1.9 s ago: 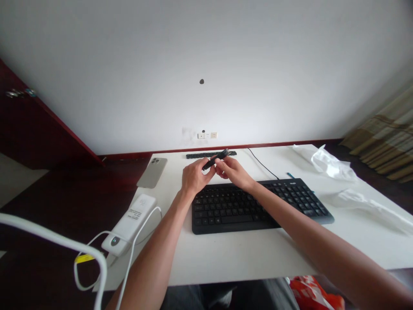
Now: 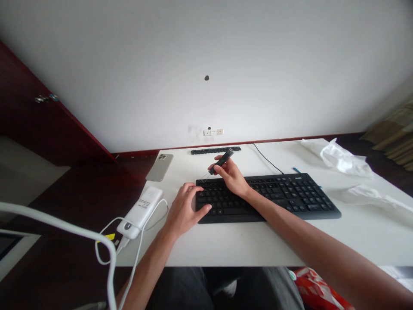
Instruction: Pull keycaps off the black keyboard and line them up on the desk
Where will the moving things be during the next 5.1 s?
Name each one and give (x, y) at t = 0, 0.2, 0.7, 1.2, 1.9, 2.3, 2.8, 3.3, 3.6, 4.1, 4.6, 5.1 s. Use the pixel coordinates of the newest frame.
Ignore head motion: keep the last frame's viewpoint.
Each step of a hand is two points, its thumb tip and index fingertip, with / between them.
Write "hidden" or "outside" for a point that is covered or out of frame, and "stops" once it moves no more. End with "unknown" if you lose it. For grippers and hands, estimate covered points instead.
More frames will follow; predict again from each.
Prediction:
black keycap puller tool: (221, 161) (219, 164) (215, 167) (214, 167) (215, 168) (214, 167) (211, 169) (209, 169) (208, 173) (206, 175) (210, 178) (201, 177)
left hand: (208, 204)/(204, 191) (210, 209)/(204, 192) (212, 216)/(204, 193) (210, 207)/(204, 192) (204, 202)/(202, 193) (205, 203)/(201, 194) (215, 222)/(202, 195) (214, 220)/(201, 194) (213, 215)/(202, 193) (213, 214)/(204, 194) (199, 196)/(201, 192) (200, 195)/(201, 193)
right hand: (215, 165)/(216, 160) (213, 169)/(212, 163) (210, 175)/(209, 171) (208, 176)/(208, 175) (208, 179)/(207, 177) (207, 178)/(206, 178) (206, 178)/(204, 179) (205, 180)/(203, 181) (203, 185)/(204, 184) (200, 188)/(204, 186) (199, 190)/(204, 194) (194, 188)/(205, 194)

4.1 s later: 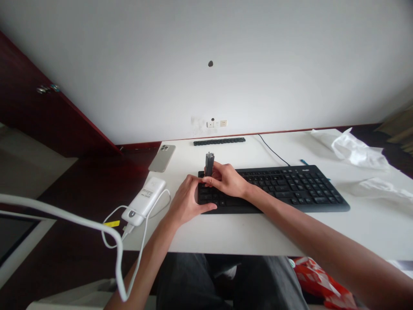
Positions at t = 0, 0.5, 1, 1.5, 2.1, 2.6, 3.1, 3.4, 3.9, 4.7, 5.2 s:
black keycap puller tool: (209, 166) (213, 169) (203, 168) (204, 169) (212, 159) (222, 153) (252, 152) (257, 146) stops
black keycap: hidden hidden hidden hidden hidden (198, 169) (195, 146) stops
left hand: (215, 205)/(206, 185) (201, 187)/(203, 183) (202, 186)/(203, 184) (203, 186)/(208, 186) (203, 186)/(207, 183) (196, 172)/(198, 169) (194, 148)/(197, 146) (195, 149)/(197, 144) (189, 153)/(198, 149) (190, 152)/(198, 146) (190, 152)/(197, 145)
right hand: (203, 179)/(207, 177) (201, 181)/(206, 185) (196, 179)/(208, 185) (199, 178)/(208, 183) (201, 167)/(211, 176) (207, 159)/(214, 173) (236, 152)/(246, 164) stops

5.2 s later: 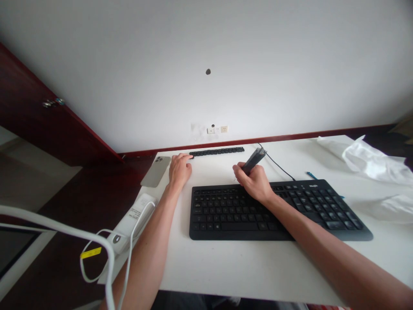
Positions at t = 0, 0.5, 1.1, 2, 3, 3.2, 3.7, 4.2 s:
black keycap puller tool: (252, 161) (255, 162) (256, 169) (240, 173) (219, 175) (219, 175) (216, 175) (210, 177)
left hand: (185, 164)/(193, 157) (185, 164)/(191, 155) (194, 162)/(202, 158) (221, 246)/(208, 202) (220, 242)/(209, 202) (221, 242)/(208, 203) (220, 241)/(208, 202) (218, 237)/(204, 200)
right hand: (234, 166)/(243, 180) (235, 165)/(242, 181) (236, 165)/(230, 169) (221, 175)/(222, 174) (206, 188)/(205, 191) (206, 187)/(206, 190) (204, 189)/(209, 196) (201, 192)/(203, 195)

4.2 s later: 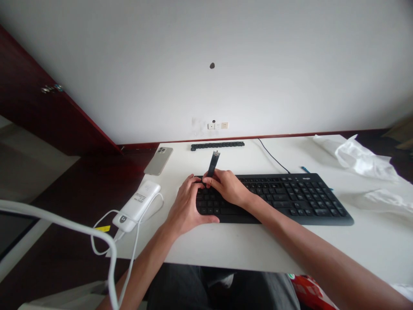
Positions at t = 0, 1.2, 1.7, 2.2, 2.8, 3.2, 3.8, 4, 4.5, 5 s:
black keycap puller tool: (212, 166) (210, 209) (216, 201) (213, 210) (216, 211) (239, 182) (243, 169) stops
black keycap: hidden hidden hidden hidden hidden (212, 176) (202, 173) (202, 160) (202, 157) (201, 156)
left hand: (218, 220)/(205, 188) (202, 197)/(206, 192) (205, 194)/(214, 184) (206, 195)/(217, 185) (206, 194)/(217, 185) (207, 194)/(212, 176) (200, 172)/(201, 173) (200, 158)/(201, 160) (195, 156)/(201, 155) (198, 158)/(202, 157)
right hand: (204, 179)/(205, 183) (202, 198)/(204, 199) (200, 190)/(200, 193) (200, 194)/(197, 196) (201, 194)/(202, 198) (221, 168)/(229, 180) (227, 160)/(236, 173) stops

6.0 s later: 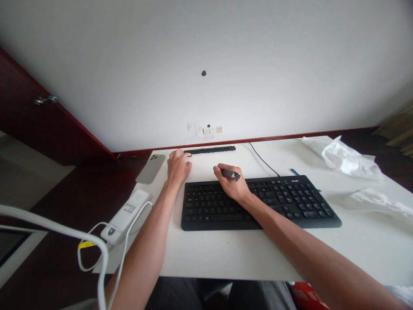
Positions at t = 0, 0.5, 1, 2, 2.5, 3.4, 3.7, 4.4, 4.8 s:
black keycap puller tool: (230, 174) (230, 174) (239, 174) (218, 182) (214, 188) (208, 202) (211, 201) (216, 207) (230, 182)
left hand: (188, 162)/(191, 155) (186, 162)/(188, 153) (192, 170)/(198, 170) (216, 228)/(202, 197) (214, 221)/(200, 195) (207, 210)/(201, 197) (202, 203)/(209, 190) (202, 199)/(213, 194) (205, 202)/(211, 188)
right hand: (215, 167)/(224, 178) (215, 167)/(224, 178) (221, 164)/(214, 171) (205, 179)/(208, 190) (202, 184)/(209, 193) (199, 194)/(203, 200) (194, 194)/(196, 197) (198, 194)/(204, 204) (211, 173)/(219, 187)

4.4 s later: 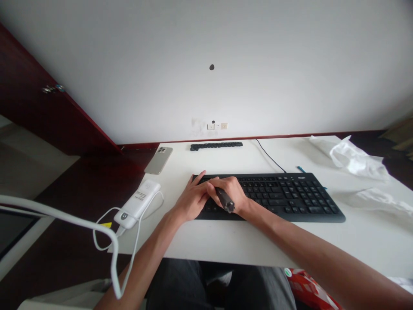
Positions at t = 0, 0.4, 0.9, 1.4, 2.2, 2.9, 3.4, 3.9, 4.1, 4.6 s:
black keycap puller tool: (224, 198) (239, 175) (241, 168) (241, 168) (240, 168) (240, 168) (241, 168) (242, 168) (244, 164) (240, 166)
black keycap: hidden (218, 181) (213, 187) (206, 161) (206, 155) (201, 149) stops
left hand: (210, 191)/(221, 187) (213, 194)/(219, 181) (211, 185)/(211, 187) (205, 159)/(205, 160) (204, 155)/(205, 156) (199, 150)/(202, 150) (198, 150)/(201, 150) (197, 148)/(202, 147) (196, 154)/(204, 150) (216, 194)/(215, 185)
right hand: (208, 185)/(212, 195) (221, 166)/(227, 179) (225, 162)/(233, 174) (224, 162)/(232, 175) (223, 162)/(231, 175) (223, 162)/(232, 175) (222, 162)/(231, 175) (223, 160)/(228, 174) (225, 157)/(225, 170) (221, 159)/(222, 175)

